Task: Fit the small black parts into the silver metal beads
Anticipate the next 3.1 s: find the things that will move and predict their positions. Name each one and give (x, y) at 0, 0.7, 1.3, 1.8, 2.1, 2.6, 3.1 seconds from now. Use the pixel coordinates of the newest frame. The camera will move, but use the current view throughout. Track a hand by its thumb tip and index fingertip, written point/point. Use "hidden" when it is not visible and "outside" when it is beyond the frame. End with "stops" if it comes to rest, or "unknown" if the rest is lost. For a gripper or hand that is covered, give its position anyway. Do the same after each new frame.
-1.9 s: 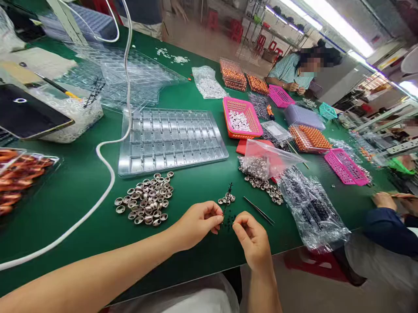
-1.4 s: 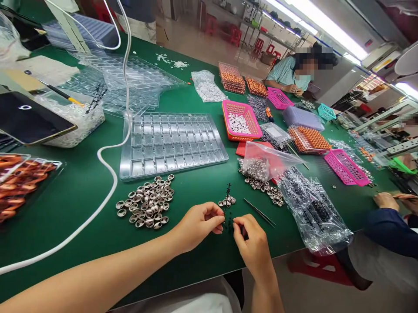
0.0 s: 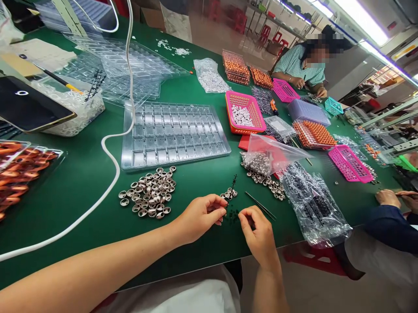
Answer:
black plastic sprue of small parts: (231, 195) (228, 199) (232, 208) (227, 197) (228, 197) (228, 198) (240, 213)
left hand: (229, 213)/(226, 210) (230, 216)/(226, 213) (234, 227)/(228, 224) (230, 215)/(224, 213) (229, 214)/(224, 213) (230, 214)/(225, 212) (229, 227)/(227, 221)
right hand: (242, 216)/(240, 219) (232, 225)/(229, 225) (232, 230)/(232, 235) (243, 219)/(240, 224) (241, 218)/(237, 222) (240, 219)/(238, 224) (240, 224)/(238, 228)

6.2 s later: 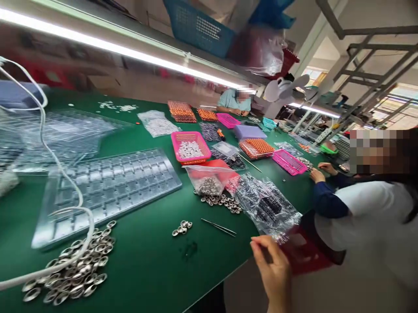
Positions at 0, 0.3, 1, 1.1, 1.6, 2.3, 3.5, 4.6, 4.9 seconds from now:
black plastic sprue of small parts: hidden hidden (272, 214) (276, 217) (196, 258) (177, 263) (170, 281) (169, 268) (175, 262)
right hand: (256, 244)/(254, 243) (274, 222)/(272, 222) (271, 216)/(271, 213) (276, 218)/(277, 215) (200, 270)/(202, 260) (188, 261)/(190, 256) (180, 258)/(187, 265) (193, 251)/(192, 255) (182, 254)/(183, 260)

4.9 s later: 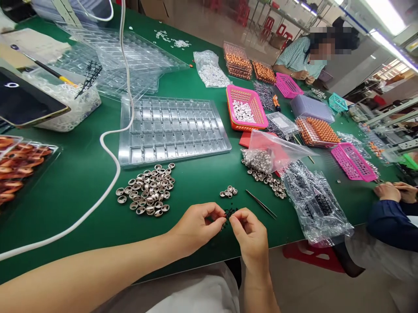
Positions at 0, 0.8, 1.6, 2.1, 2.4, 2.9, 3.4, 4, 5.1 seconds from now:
black plastic sprue of small parts: (225, 221) (231, 233) (224, 221) (225, 219) (226, 221) (224, 221) (224, 220) (226, 223) (224, 220)
left hand: (227, 220)/(224, 223) (230, 234)/(228, 236) (231, 220)/(224, 220) (229, 219)/(225, 220) (230, 222)/(226, 223) (230, 218)/(224, 218) (228, 216)/(224, 218) (227, 221)/(224, 221) (225, 215)/(223, 218)
right hand: (232, 217)/(231, 222) (235, 233)/(236, 237) (243, 217)/(237, 216) (232, 219)/(230, 223) (231, 220)/(231, 227) (240, 215)/(238, 221) (238, 219)/(234, 218) (230, 229)/(232, 236) (229, 222)/(227, 227)

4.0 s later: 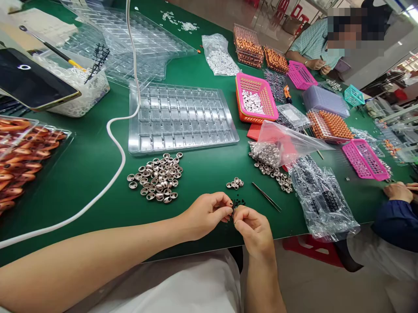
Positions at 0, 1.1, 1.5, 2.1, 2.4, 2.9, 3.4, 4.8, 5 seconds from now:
black plastic sprue of small parts: (233, 213) (230, 210) (232, 210) (228, 202) (227, 203) (235, 202) (237, 202) (231, 195) (232, 198)
left hand: (234, 211)/(230, 212) (232, 205)/(229, 208) (234, 208)/(230, 209) (233, 199)/(227, 200) (232, 198)/(227, 199) (236, 204)/(231, 199) (236, 213)/(234, 214) (234, 205)/(230, 204) (234, 207)/(231, 207)
right hand: (237, 219)/(238, 226) (235, 212)/(233, 217) (233, 216)/(233, 223) (245, 206)/(243, 211) (242, 214)/(239, 212) (236, 212)/(235, 218) (237, 213)/(238, 219) (245, 212)/(240, 209) (236, 213)/(235, 214)

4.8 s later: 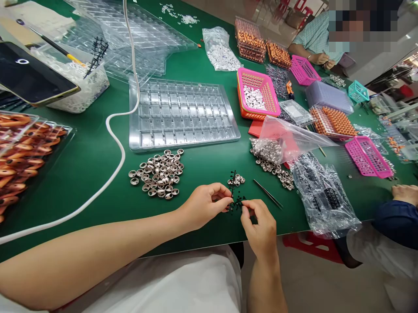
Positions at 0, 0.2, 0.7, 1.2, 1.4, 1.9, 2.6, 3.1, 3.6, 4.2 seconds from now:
right hand: (246, 209)/(241, 205) (237, 210)/(236, 210) (237, 207)/(236, 213) (244, 204)/(243, 210) (243, 203)/(242, 209) (235, 210)/(234, 212) (242, 211)/(242, 217) (246, 205)/(244, 210) (235, 210)/(233, 214) (232, 222)/(234, 229)

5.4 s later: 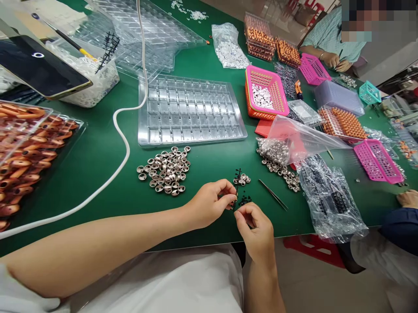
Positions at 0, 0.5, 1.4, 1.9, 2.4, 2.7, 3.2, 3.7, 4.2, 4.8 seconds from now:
black plastic sprue of small parts: (236, 189) (239, 194) (240, 211) (239, 198) (243, 207) (243, 209) (243, 215) (240, 209) stops
left hand: (238, 198)/(234, 199) (243, 206)/(236, 204) (236, 214)/(243, 216) (244, 200)/(238, 193) (245, 213)/(240, 212) (244, 214)/(242, 216) (250, 221)/(240, 218) (246, 208)/(239, 209) (244, 209)/(238, 206) (243, 210)/(239, 210)
right hand: (239, 213)/(237, 219) (246, 212)/(246, 220) (250, 217)/(248, 208) (245, 212)/(241, 212) (250, 206)/(248, 207) (249, 206)/(247, 211) (248, 209)/(248, 215) (255, 208)/(254, 215) (253, 205)/(248, 204) (246, 205)/(245, 210)

